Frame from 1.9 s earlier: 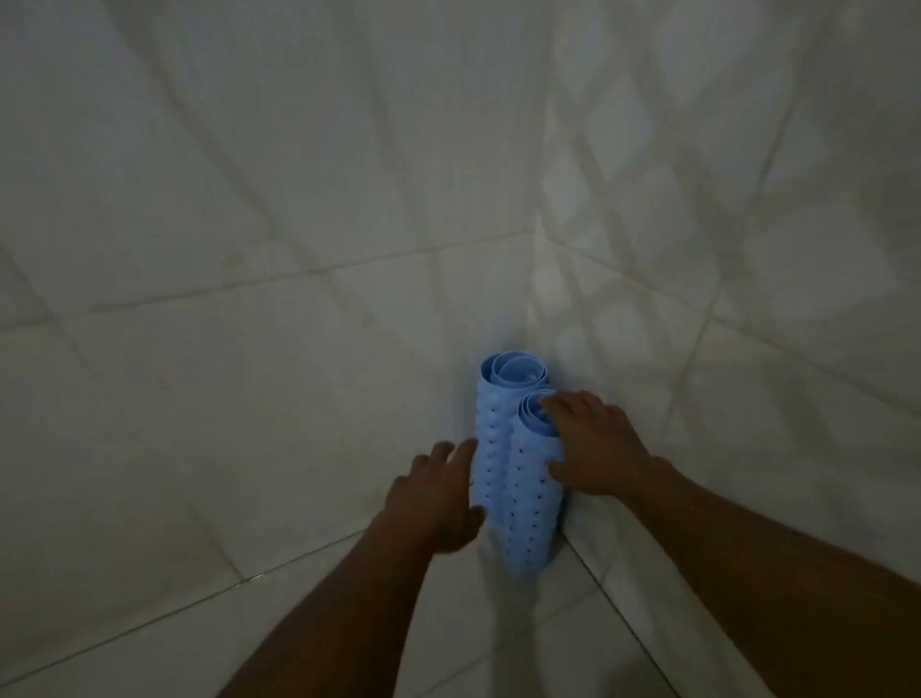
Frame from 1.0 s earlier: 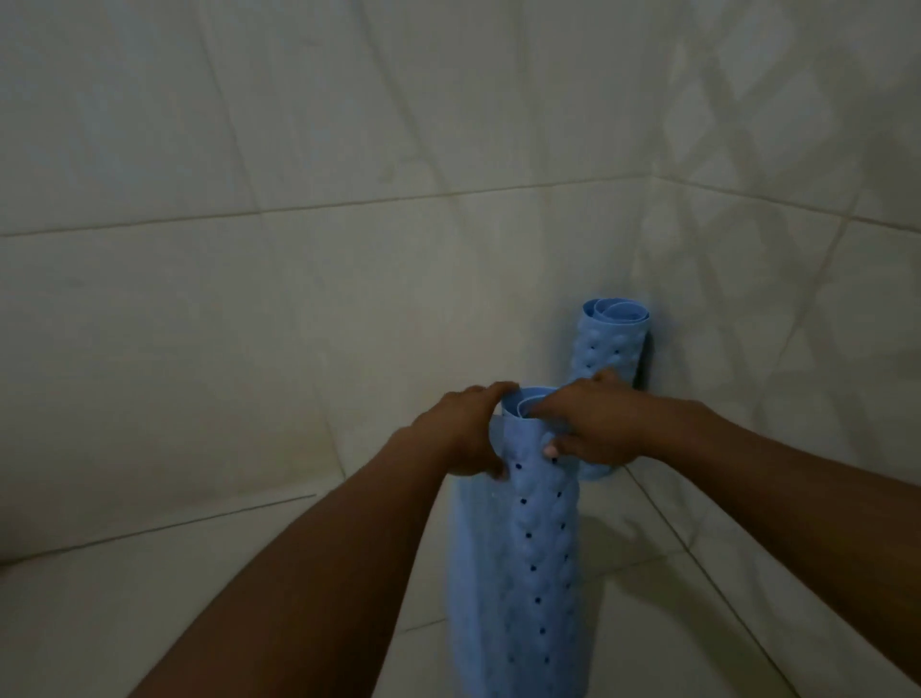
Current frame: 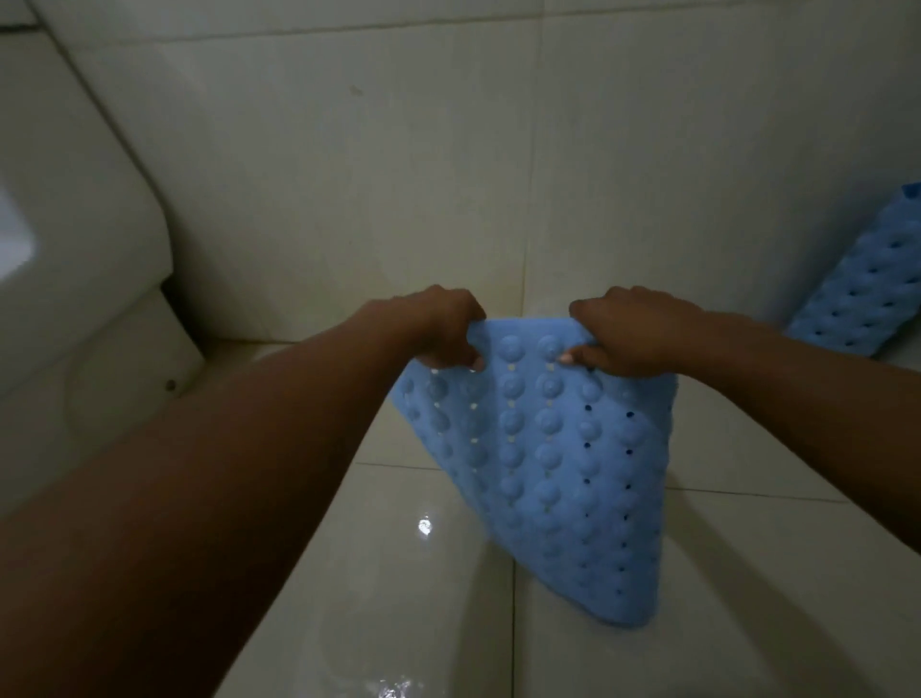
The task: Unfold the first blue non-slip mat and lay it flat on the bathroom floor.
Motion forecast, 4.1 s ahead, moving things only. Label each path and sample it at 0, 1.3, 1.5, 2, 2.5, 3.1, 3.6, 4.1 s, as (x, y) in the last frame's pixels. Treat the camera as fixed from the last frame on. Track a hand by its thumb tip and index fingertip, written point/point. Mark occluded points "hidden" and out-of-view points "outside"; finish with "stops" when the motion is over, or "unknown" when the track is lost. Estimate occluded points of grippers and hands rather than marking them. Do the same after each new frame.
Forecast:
blue non-slip bath mat: (554, 458) (523, 555) (527, 565) (535, 553) (551, 554) (570, 551) (544, 544) (556, 547)
left hand: (484, 365)/(473, 328) (507, 514)/(493, 465) (516, 527)/(492, 474) (505, 521)/(469, 469) (550, 543)/(516, 472) (554, 562)/(524, 478) (545, 544)/(512, 474) (574, 575)/(536, 487)
right hand: (558, 358)/(591, 337) (559, 480)/(613, 489) (548, 496)/(602, 495) (563, 450)/(578, 474) (594, 460)/(596, 475) (660, 485)/(694, 485) (624, 480)/(647, 485) (675, 482)/(735, 474)

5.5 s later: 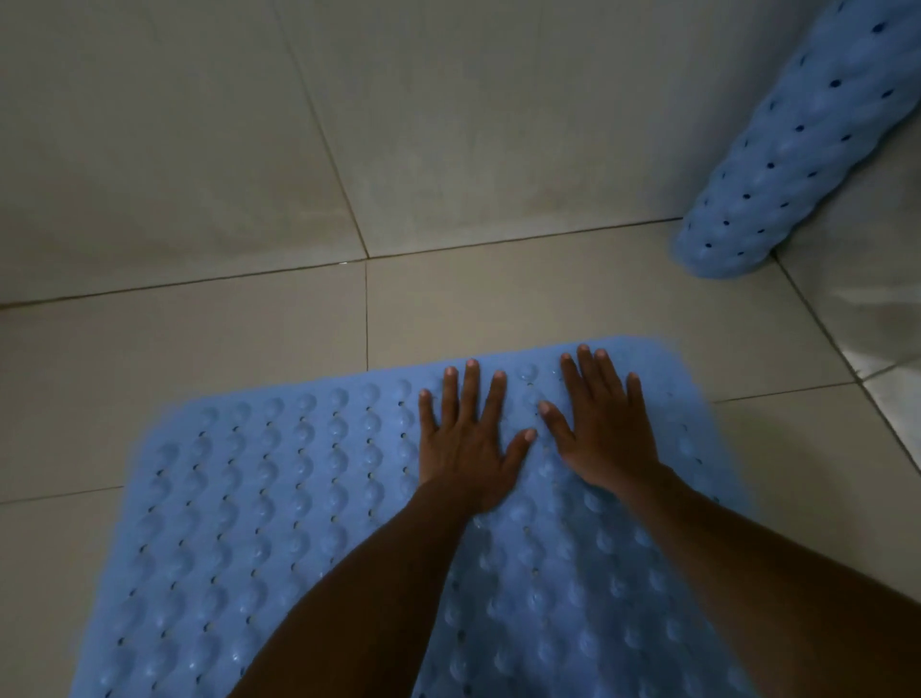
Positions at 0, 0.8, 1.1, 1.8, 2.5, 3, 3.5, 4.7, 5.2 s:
left hand: (528, 426)/(494, 366) (523, 433)/(496, 373) (379, 459)/(354, 396) (276, 455)/(249, 408) (278, 458)/(250, 410) (257, 482)/(235, 433) (506, 554)/(482, 480) (592, 564)/(566, 494) (427, 586)/(401, 511)
right hand: (546, 403)/(570, 359) (549, 404)/(570, 354) (486, 424)/(508, 367) (304, 454)/(324, 400) (302, 457)/(325, 401) (323, 447)/(338, 403) (590, 527)/(609, 466) (623, 546)/(638, 485) (515, 569)/(528, 483)

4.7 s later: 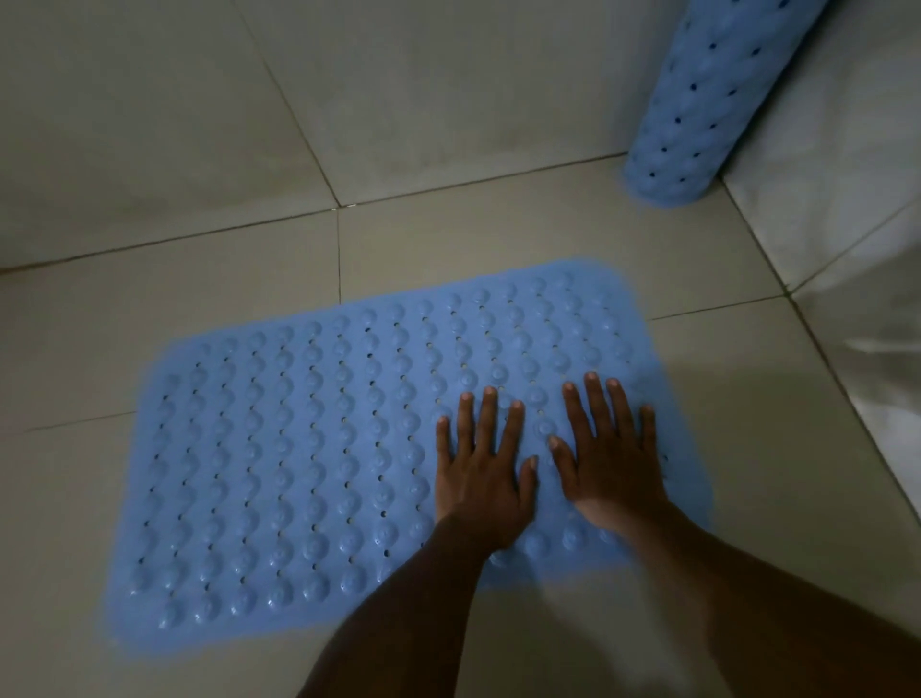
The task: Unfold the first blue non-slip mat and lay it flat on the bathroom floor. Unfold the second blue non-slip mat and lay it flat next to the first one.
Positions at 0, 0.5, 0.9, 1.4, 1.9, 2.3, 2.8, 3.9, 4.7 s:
blue non-slip bath mat: (712, 86) (712, 86) (712, 86) (712, 86) (712, 86) (712, 86) (712, 86) outside (776, 38)
left hand: (528, 459)/(509, 404) (378, 469)/(359, 415) (223, 509)/(211, 452) (237, 493)/(215, 447) (240, 493)/(220, 447) (246, 493)/(218, 445) (363, 452)/(347, 380) outside outside
right hand: (556, 443)/(575, 396) (451, 454)/(470, 391) (279, 483)/(307, 433) (272, 472)/(286, 421) (276, 475)/(290, 422) (276, 477)/(286, 428) (492, 392)/(501, 325) outside outside

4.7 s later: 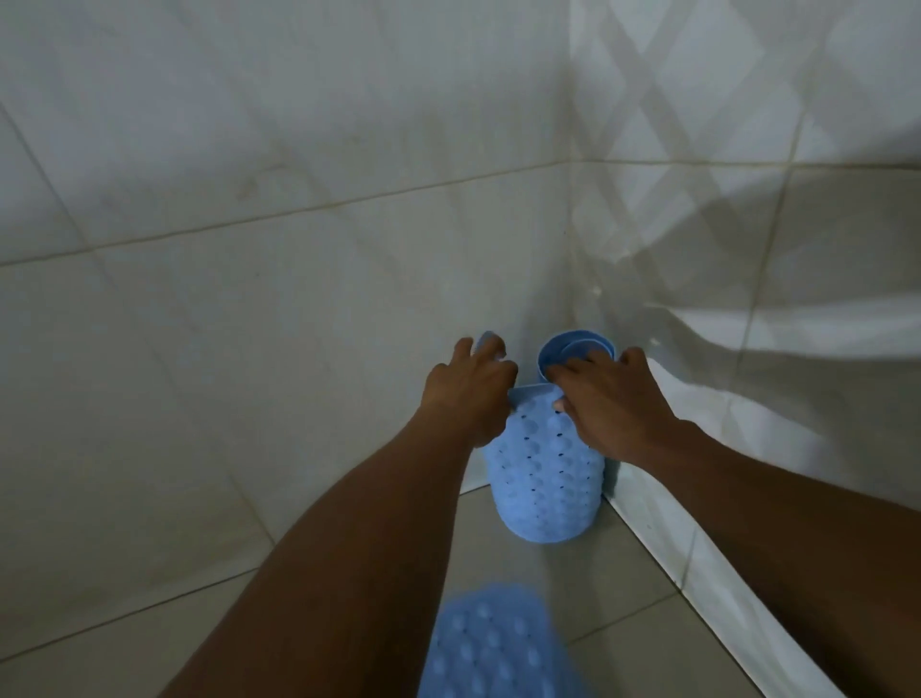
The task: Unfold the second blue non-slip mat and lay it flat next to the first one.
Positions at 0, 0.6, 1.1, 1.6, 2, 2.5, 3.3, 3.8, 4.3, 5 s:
blue non-slip bath mat: (544, 458) (355, 608) (287, 652) outside outside outside outside outside outside outside
left hand: (509, 403)/(505, 376) (292, 486)/(277, 456) (182, 587)/(156, 558) outside outside outside outside outside outside outside
right hand: (564, 404)/(557, 379) (347, 460)/(347, 435) (257, 516)/(261, 512) outside/(182, 644) outside outside outside outside outside outside

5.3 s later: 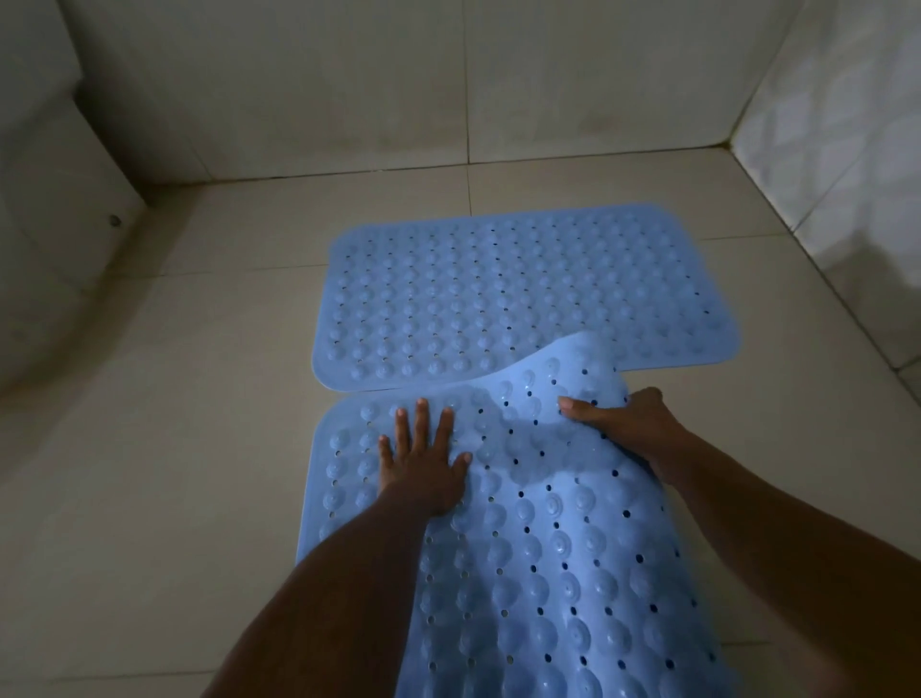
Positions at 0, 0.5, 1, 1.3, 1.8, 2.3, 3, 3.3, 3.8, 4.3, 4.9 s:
blue non-slip bath mat: (511, 535) (544, 539) (551, 534) (553, 530) (561, 525) (561, 527) (576, 521) stops
left hand: (467, 449)/(445, 405) (538, 477)/(501, 416) (567, 478)/(521, 414) (570, 484)/(521, 414) (570, 484)/(521, 414) (573, 479)/(524, 410) (638, 432)/(614, 383) (644, 407)/(622, 366) (641, 412)/(619, 369) (595, 426)/(575, 382) (417, 449)/(404, 407)
right hand: (561, 403)/(605, 411) (614, 403)/(620, 421) (649, 426)/(656, 422) (675, 410)/(761, 389) (703, 416)/(762, 400) (694, 439)/(754, 409) (691, 418)/(708, 387) (674, 382)/(688, 353) (669, 389)/(683, 353) (646, 402)/(656, 371) (450, 435)/(458, 396)

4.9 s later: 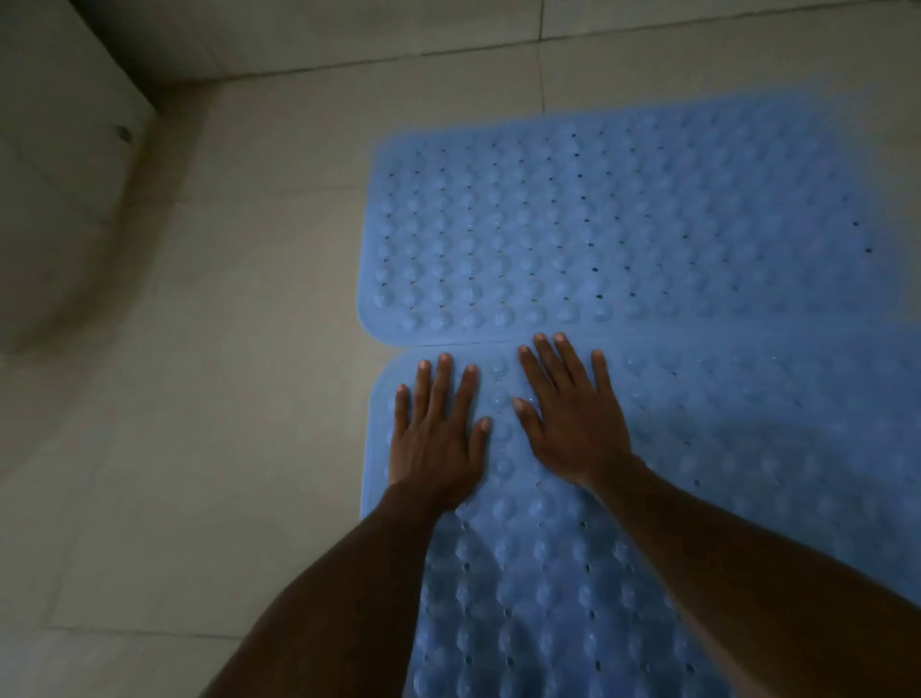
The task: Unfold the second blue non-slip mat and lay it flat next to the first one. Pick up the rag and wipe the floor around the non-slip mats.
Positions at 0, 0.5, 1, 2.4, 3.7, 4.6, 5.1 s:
left hand: (484, 418)/(466, 365) (488, 419)/(467, 366) (488, 419)/(469, 366) (523, 567)/(495, 496) (829, 539)/(821, 466) (826, 544)/(808, 470) (818, 519)/(815, 436)
right hand: (522, 401)/(531, 353) (522, 401)/(532, 347) (520, 401)/(530, 349) (562, 556)/(575, 486) (891, 532)/outside (876, 529)/(918, 474) (886, 508)/(892, 471)

